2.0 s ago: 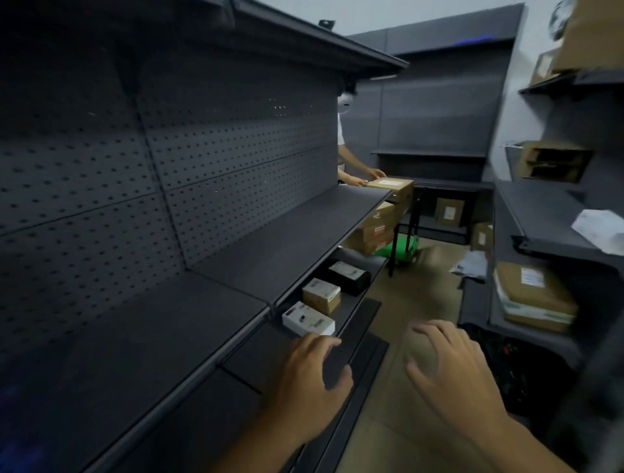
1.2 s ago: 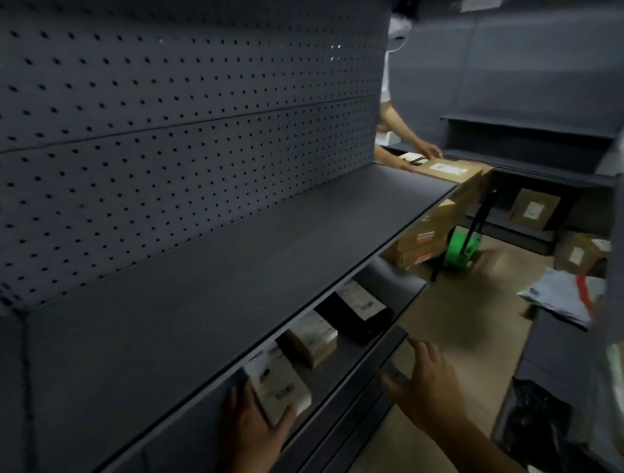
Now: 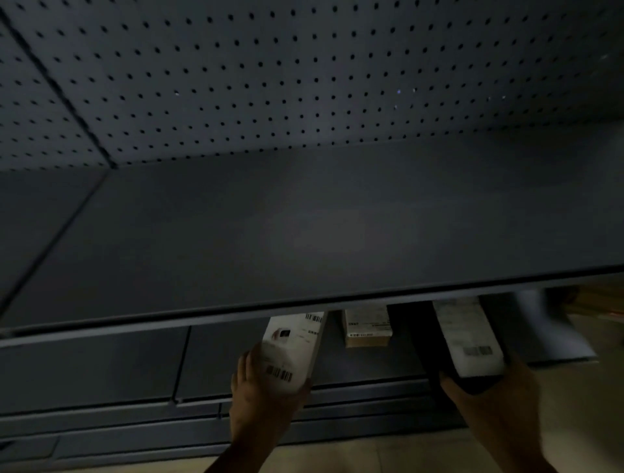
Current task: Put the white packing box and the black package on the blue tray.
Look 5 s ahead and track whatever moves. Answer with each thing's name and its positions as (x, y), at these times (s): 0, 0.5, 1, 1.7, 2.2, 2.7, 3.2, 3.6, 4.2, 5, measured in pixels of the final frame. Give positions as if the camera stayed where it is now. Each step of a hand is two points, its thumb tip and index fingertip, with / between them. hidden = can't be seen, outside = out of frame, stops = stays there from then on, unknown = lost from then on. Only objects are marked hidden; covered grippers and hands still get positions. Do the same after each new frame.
white packing box: (291, 349) (164, 429) outside hidden hidden hidden hidden hidden outside outside
black package with white label: (460, 341) (299, 363) outside outside outside outside hidden outside outside outside
left hand: (312, 387)/(267, 345) outside/(114, 464) outside unknown
right hand: (439, 381)/(487, 355) (298, 436)/(338, 351) outside/(90, 418) outside outside unknown

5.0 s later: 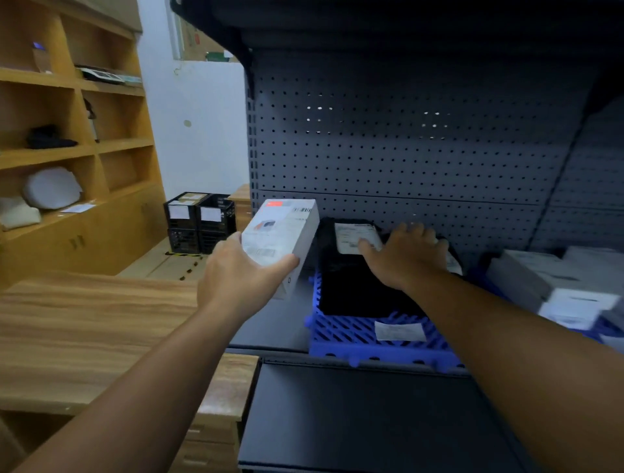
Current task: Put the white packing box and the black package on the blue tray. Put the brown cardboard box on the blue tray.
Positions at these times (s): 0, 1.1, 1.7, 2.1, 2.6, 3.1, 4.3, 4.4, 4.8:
white packing box: (281, 235) (612, 231) (604, 247) (605, 249) (592, 253) (600, 263) stops
left hand: (297, 256)/(261, 244) outside/(556, 230) outside/(551, 238) outside/(547, 241) (622, 258)/(533, 247) outside/(597, 221) outside outside outside
right hand: (361, 239)/(406, 221) outside outside outside outside outside outside outside outside

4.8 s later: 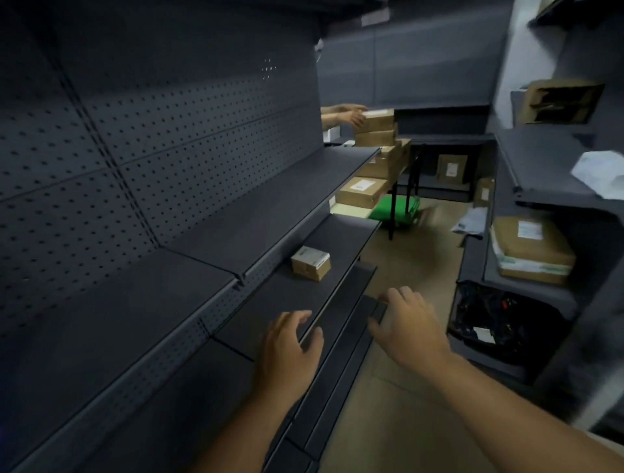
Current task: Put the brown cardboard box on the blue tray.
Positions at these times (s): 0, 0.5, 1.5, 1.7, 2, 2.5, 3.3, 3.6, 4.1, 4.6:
small brown cardboard box: (311, 262) (311, 262) (303, 261) (298, 267) (300, 313) outside hidden hidden hidden hidden
left hand: (319, 327)/(312, 312) (315, 273)/(304, 265) (303, 285)/(288, 286) (307, 293)/(293, 296) (310, 341)/(293, 349) outside unknown
right hand: (365, 320)/(379, 299) (338, 267)/(344, 249) (312, 273)/(297, 249) (316, 278)/(288, 257) (327, 317)/(278, 295) outside unknown

